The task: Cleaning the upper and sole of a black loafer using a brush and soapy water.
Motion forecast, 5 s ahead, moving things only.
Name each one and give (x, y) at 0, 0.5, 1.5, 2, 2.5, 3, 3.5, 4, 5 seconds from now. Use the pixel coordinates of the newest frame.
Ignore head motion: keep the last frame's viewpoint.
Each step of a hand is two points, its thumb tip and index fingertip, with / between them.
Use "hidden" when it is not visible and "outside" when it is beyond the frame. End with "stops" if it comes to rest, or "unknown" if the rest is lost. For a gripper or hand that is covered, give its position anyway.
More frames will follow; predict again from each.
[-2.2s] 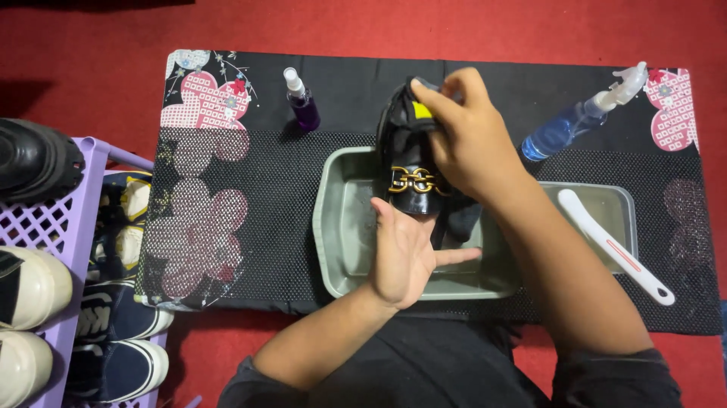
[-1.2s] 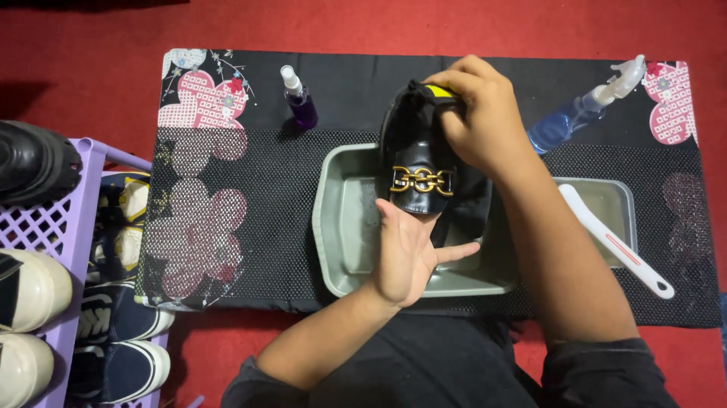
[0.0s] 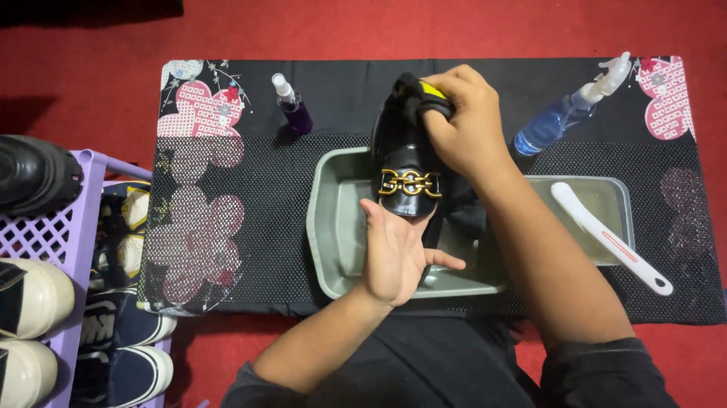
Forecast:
black loafer with gold chain: (407, 165) (408, 170) (404, 169) (404, 170) (402, 169) (408, 172) (411, 173) (398, 152) (410, 143)
gray and yellow cloth: (427, 107) (452, 177) (461, 236) (485, 193) (458, 238) (491, 220) (505, 215) (508, 232) (423, 232)
left hand: (363, 196)/(413, 169) (359, 193)/(411, 169) (357, 194)/(400, 165) (357, 190)/(407, 163) (387, 190)/(424, 173) (457, 252)/(420, 184) (425, 176)/(442, 199) (328, 181)/(384, 137) (338, 214)/(415, 151)
right hand: (431, 110)/(413, 83) (446, 203)/(443, 177) (445, 232)/(456, 257) (497, 178)/(488, 190) (472, 252)/(464, 244) (509, 223)/(495, 203) (533, 214)/(517, 187) (502, 255)/(506, 208) (445, 255)/(436, 208)

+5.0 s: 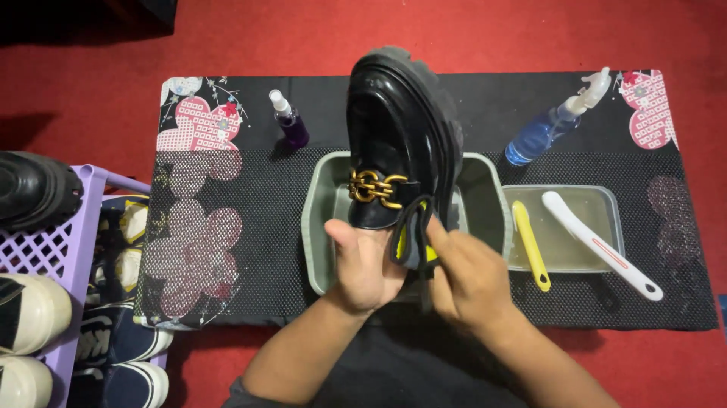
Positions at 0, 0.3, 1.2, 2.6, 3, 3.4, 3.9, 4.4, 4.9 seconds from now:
black loafer with gold chain: (400, 153) (413, 160) (415, 144) (382, 139) (397, 141) (394, 142) (393, 134) (403, 137) (394, 131)
gray and yellow cloth: (416, 238) (450, 186) (425, 207) (441, 258) (451, 274) (454, 190) (413, 175) (400, 233) (385, 175)
left hand: (332, 223)/(405, 160) (351, 210)/(425, 166) (314, 209)/(411, 160) (399, 186)/(366, 139) (370, 160)/(375, 131) (368, 159)/(382, 136) (331, 179)/(387, 136) (319, 166)/(382, 123) (313, 167)/(377, 126)
right hand: (437, 261)/(427, 214) (475, 195)/(461, 139) (452, 216)/(443, 169) (434, 244)/(421, 238) (464, 257)/(442, 247) (475, 197)/(456, 149) (437, 199)/(431, 158) (431, 247)/(413, 216) (406, 195)/(394, 159)

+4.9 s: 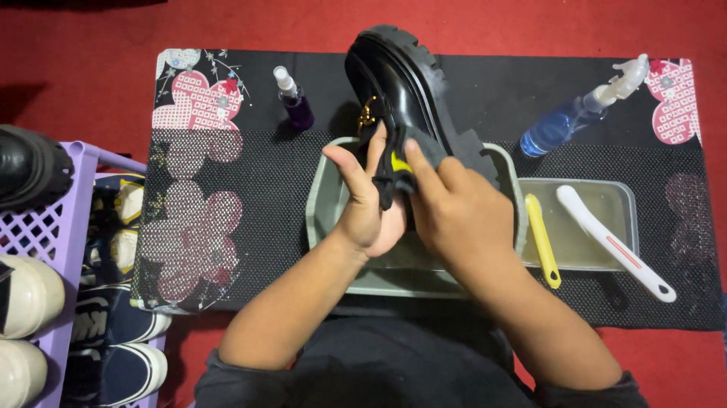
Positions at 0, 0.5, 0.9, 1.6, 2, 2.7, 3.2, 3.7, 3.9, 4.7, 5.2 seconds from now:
black loafer with gold chain: (411, 116) (413, 126) (417, 127) (418, 123) (433, 120) (460, 114) (443, 107) (446, 109) (445, 112) (436, 111) (433, 112)
gray and yellow cloth: (400, 164) (421, 229) (469, 261) (453, 208) (463, 197) (439, 242) (520, 220) (413, 222) (456, 202) (444, 163) (444, 204)
left hand: (322, 153)/(392, 109) (322, 151)/(391, 112) (328, 129)/(399, 93) (426, 181)/(419, 159) (410, 139)/(436, 128) (345, 98)/(438, 93) (300, 96)/(412, 84) (314, 112)/(415, 104) (319, 107)/(423, 101) (342, 131)/(427, 81) (302, 111)/(409, 89)
right hand: (421, 186)/(410, 147) (446, 251)/(427, 221) (502, 262)/(483, 235) (473, 222)/(469, 185) (487, 206)/(483, 169) (447, 242)/(439, 215) (474, 219)/(506, 178) (436, 227)/(426, 202) (474, 202)/(484, 165) (482, 191)/(448, 131) (463, 190)/(461, 165)

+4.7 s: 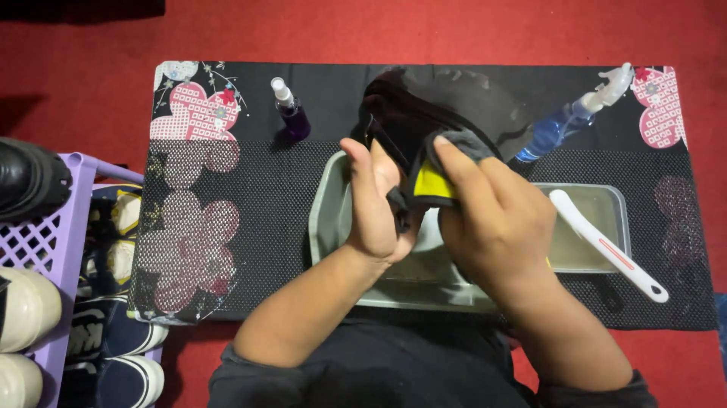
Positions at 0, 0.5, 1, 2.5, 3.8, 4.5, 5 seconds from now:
black loafer with gold chain: (429, 122) (426, 123) (416, 146) (385, 165) (395, 167) stops
gray and yellow cloth: (438, 172) (440, 212) (462, 226) (462, 240) (368, 260) (401, 223) (463, 157)
left hand: (340, 142)/(421, 94) (301, 123)/(404, 102) (323, 137)/(394, 139) (336, 214)/(342, 192) (323, 222)/(357, 200) (332, 221)/(354, 190) (324, 222)/(350, 189)
right hand: (475, 199)/(441, 141) (458, 198)/(456, 174) (464, 199)/(458, 191) (462, 247)/(483, 224) (395, 262)/(367, 241) (430, 235)/(401, 204) (477, 137)/(461, 108)

